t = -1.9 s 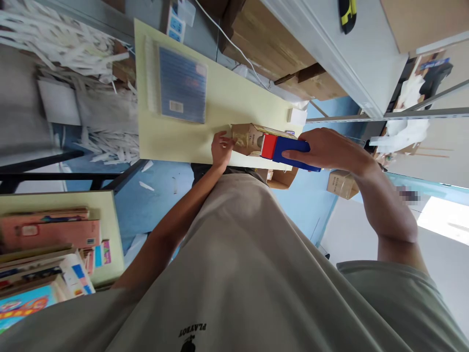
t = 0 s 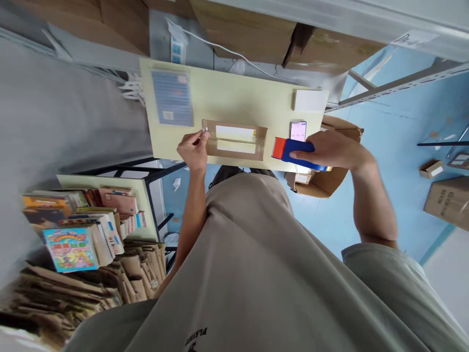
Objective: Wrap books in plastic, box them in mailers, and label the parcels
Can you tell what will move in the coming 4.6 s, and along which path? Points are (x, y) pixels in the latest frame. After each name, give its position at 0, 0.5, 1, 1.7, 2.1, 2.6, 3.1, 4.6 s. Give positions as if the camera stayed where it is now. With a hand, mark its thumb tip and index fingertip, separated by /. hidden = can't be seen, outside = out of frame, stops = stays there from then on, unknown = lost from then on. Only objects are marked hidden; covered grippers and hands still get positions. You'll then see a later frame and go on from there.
small brown cardboard mailer box: (234, 140) (234, 140) (234, 140) (234, 140) (234, 140) (236, 140) (238, 141) (241, 116)
blue and orange tape dispenser: (295, 153) (287, 148) (277, 146) outside outside outside stops
left hand: (207, 130)/(207, 132) (203, 132)/(205, 133) (204, 132)/(205, 133) (317, 47)/outside (288, 44)/outside (204, 133)/(201, 125) (211, 134)/(214, 141) (199, 104)/(207, 120)
right hand: (287, 154)/(306, 161) (286, 150)/(296, 150) (273, 152)/(281, 151) (314, 16)/outside outside (258, 129)/(271, 121) unknown

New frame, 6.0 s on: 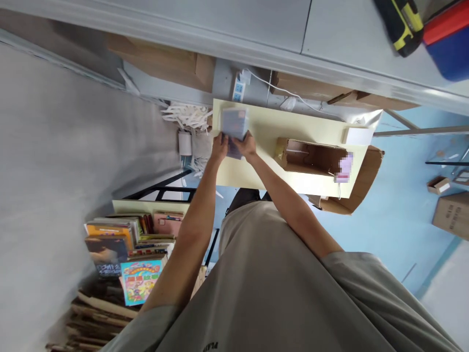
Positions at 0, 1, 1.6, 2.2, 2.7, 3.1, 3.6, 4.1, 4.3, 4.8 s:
small brown cardboard mailer box: (314, 157) (302, 156) (296, 155) (297, 154) (302, 151) (302, 150) (301, 152) (301, 153) (302, 158) (303, 159)
blue book wrapped in plastic: (234, 130) (348, 146) (314, 158) (309, 160) (306, 157) stops
left hand: (229, 134)/(227, 135) (329, 158)/(325, 137) (301, 159)/(310, 150) (292, 161)/(301, 149) (296, 168)/(293, 153) (300, 164)/(290, 150) (291, 154)/(285, 136) (285, 153)/(284, 146) (284, 156)/(286, 149) (285, 157)/(286, 151)

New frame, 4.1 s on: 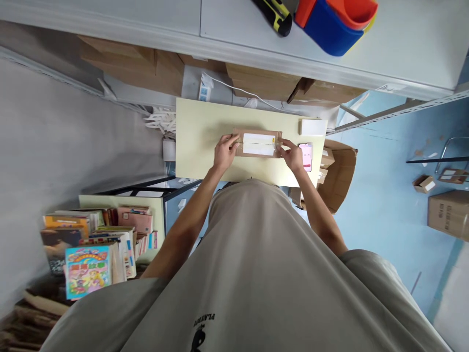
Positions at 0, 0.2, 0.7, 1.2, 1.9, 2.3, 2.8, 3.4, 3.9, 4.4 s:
blue and orange tape dispenser: (336, 22) (336, 22) (336, 22) (325, 15) (275, 132) (251, 147) (238, 162) (251, 147) (251, 145) (247, 147)
left hand: (238, 142)/(240, 137) (239, 145)/(241, 140) (239, 146)/(241, 141) (297, 59)/(299, 39) (266, 154)/(261, 150) (231, 146)/(240, 152) (227, 145)/(228, 151) (226, 137)/(226, 145) (241, 142)/(242, 145) (243, 153)/(238, 134)
right hand: (277, 145)/(277, 140) (279, 147)/(279, 146) (279, 150)/(278, 146) (319, 37)/(335, 10) (263, 145)/(266, 139) (243, 159)/(254, 153) (230, 171)/(252, 168) (238, 153)/(272, 159) (243, 150)/(264, 152) (240, 151)/(263, 155)

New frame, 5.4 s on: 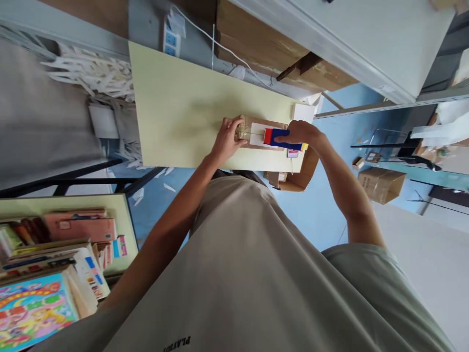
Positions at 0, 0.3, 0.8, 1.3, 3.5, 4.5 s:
blue and orange tape dispenser: (281, 138) (276, 138) (307, 142) (290, 140) (356, 33) (356, 33)
left hand: (246, 142)/(243, 125) (242, 129)/(235, 129) (239, 125)/(233, 128) (237, 126)/(233, 128) (239, 130)/(238, 136) (227, 132)/(229, 124)
right hand: (272, 142)/(289, 138) (272, 141)/(282, 134) (301, 144)/(310, 144) (291, 143)/(296, 138) unknown

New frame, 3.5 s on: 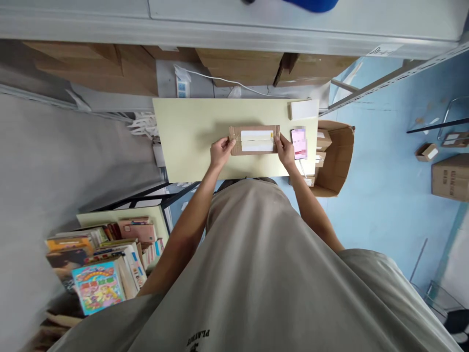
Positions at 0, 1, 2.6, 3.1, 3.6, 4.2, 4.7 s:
small brown cardboard mailer box: (254, 140) (240, 141) stops
white shipping label with yellow mark: hidden hidden (297, 109) (303, 105) (315, 95) (325, 101) (344, 107)
left hand: (234, 140)/(233, 147) (222, 145)/(224, 138) (289, 113)/(287, 109) (295, 106)/(289, 111) (308, 108)/(314, 109) (306, 114)/(312, 98) (306, 117)/(316, 99)

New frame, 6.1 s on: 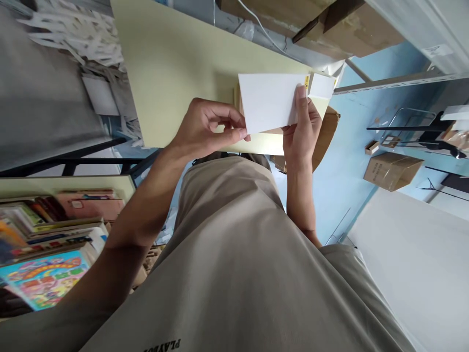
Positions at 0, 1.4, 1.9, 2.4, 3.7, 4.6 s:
white shipping label with yellow mark: (273, 101) (210, 123) (232, 127) (256, 124) (275, 128) (259, 113)
left hand: (252, 134)/(247, 136) (199, 125)/(200, 126) unknown
right hand: (300, 85)/(284, 100) (216, 125)/(224, 132) (246, 129)/(246, 140) (272, 134)/(268, 140) (292, 131)/(288, 137) (273, 116)/(274, 121)

